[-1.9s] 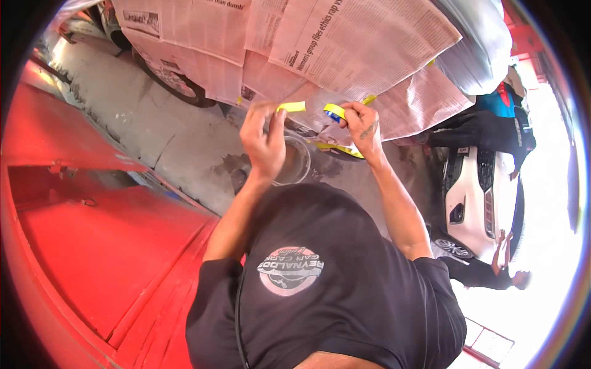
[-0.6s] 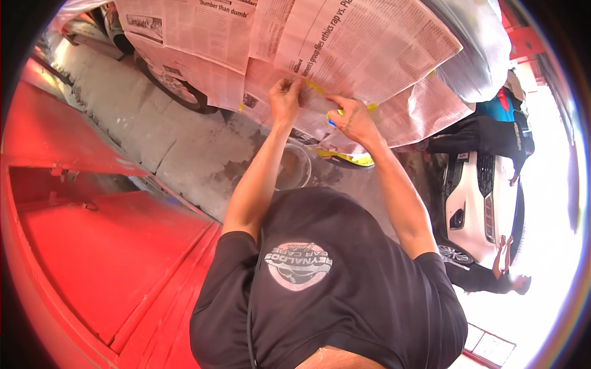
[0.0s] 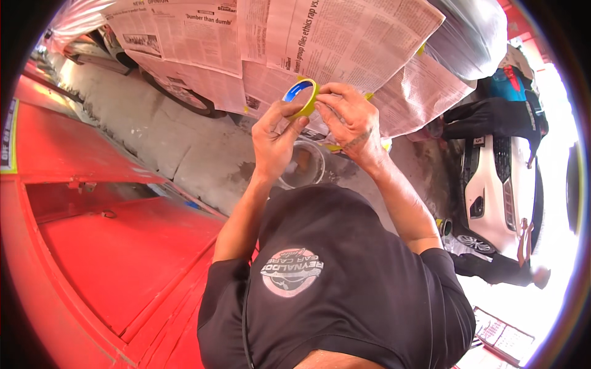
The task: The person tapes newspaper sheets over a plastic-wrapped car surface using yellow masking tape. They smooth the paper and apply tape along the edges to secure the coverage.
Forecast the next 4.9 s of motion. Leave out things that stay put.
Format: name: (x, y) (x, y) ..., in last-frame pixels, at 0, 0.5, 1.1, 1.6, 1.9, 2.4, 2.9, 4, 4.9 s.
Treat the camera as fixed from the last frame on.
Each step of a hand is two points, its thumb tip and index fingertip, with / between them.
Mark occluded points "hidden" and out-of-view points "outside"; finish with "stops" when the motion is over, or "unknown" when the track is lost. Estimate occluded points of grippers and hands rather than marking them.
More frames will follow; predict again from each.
yellow masking tape roll: (300, 99) (289, 105) (280, 108) (272, 97) (289, 82) (304, 80) (299, 79) (303, 102) (344, 116)
long yellow tape strip: hidden hidden hidden (243, 84) (256, 68) (262, 66) (256, 63) stops
left hand: (306, 120)/(302, 109) (299, 127)/(298, 114) (267, 114)/(262, 101) (238, 77)/(236, 79) (245, 57)/(245, 59) (245, 56)/(243, 59) (289, 70)/(241, 59) (292, 103)/(289, 99) (394, 52)/(395, 49)
right hand: (319, 107)/(320, 96) (314, 110)/(318, 105) (293, 113)/(289, 113) (279, 112)/(274, 94) (291, 96)/(281, 83) (298, 87)/(297, 80) (299, 87)/(298, 80) (315, 112)/(308, 95) (357, 100)/(375, 70)

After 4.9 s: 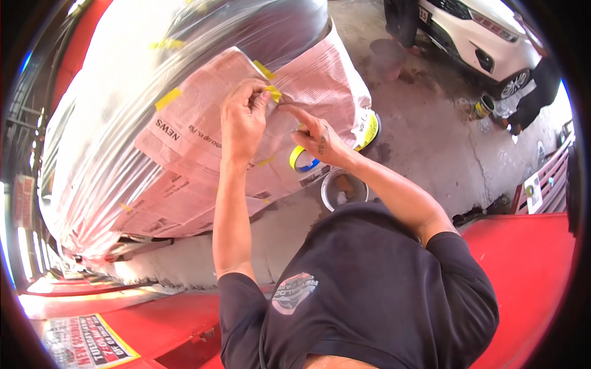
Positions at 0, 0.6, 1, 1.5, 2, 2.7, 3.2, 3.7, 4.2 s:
yellow masking tape roll: (305, 158) (301, 159) (295, 150) (308, 138) (363, 142) (353, 172) (346, 169) (333, 189) (317, 188)
short yellow tape strip: (273, 93) (272, 83) (272, 81) (273, 82) (276, 79) (280, 74) stops
left hand: (268, 93)/(266, 89) (264, 78)/(259, 77) (265, 76)/(261, 76) (267, 72)/(255, 76) (356, 152)/(353, 138) (363, 185)/(360, 173) (363, 176)/(357, 166) (322, 198)/(324, 187) (317, 198)/(311, 194)
right hand: (300, 139)/(285, 107) (297, 142)/(283, 101) (295, 135)/(279, 89) (308, 137)/(289, 100) (378, 143)/(357, 127) (368, 163)/(364, 159) (363, 156)/(361, 153) (345, 179)/(339, 176) (324, 195)/(322, 191)

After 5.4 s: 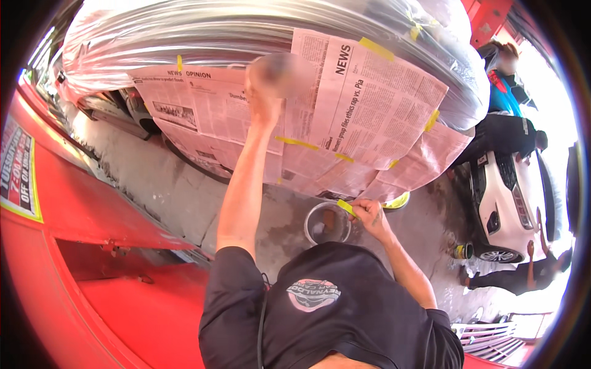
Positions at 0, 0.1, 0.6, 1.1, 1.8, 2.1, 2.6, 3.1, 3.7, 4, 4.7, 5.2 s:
yellow masking tape roll: (348, 208) (345, 209) (364, 180) (361, 175) (367, 193) (359, 201) (348, 201) (353, 208) (359, 210) (359, 213) (385, 279) (390, 292)
small yellow tape piece: hidden hidden hidden hidden hidden hidden (336, 201) (286, 151) (287, 156) (286, 152) (263, 151) hidden
left hand: (287, 76)/(278, 72) (280, 71)/(274, 68) (359, 192)/(364, 175) (360, 196)/(364, 187) (355, 199)/(356, 193) (350, 196)/(352, 190) (329, 200)/(328, 197) (281, 154)/(282, 154) (284, 154)/(284, 159) (285, 153)/(286, 161) (306, 270)/(304, 268) (398, 265)/(396, 262)
right hand: (355, 209)/(349, 209) (354, 209)/(348, 209) (376, 190)/(372, 179) (370, 198)/(378, 190) (378, 200)/(383, 199) (374, 204)/(368, 198) (358, 198)/(353, 199) (361, 201)/(355, 201) (367, 204)/(362, 204) (368, 207)/(362, 207) (385, 277)/(383, 279) (383, 283)/(380, 281)

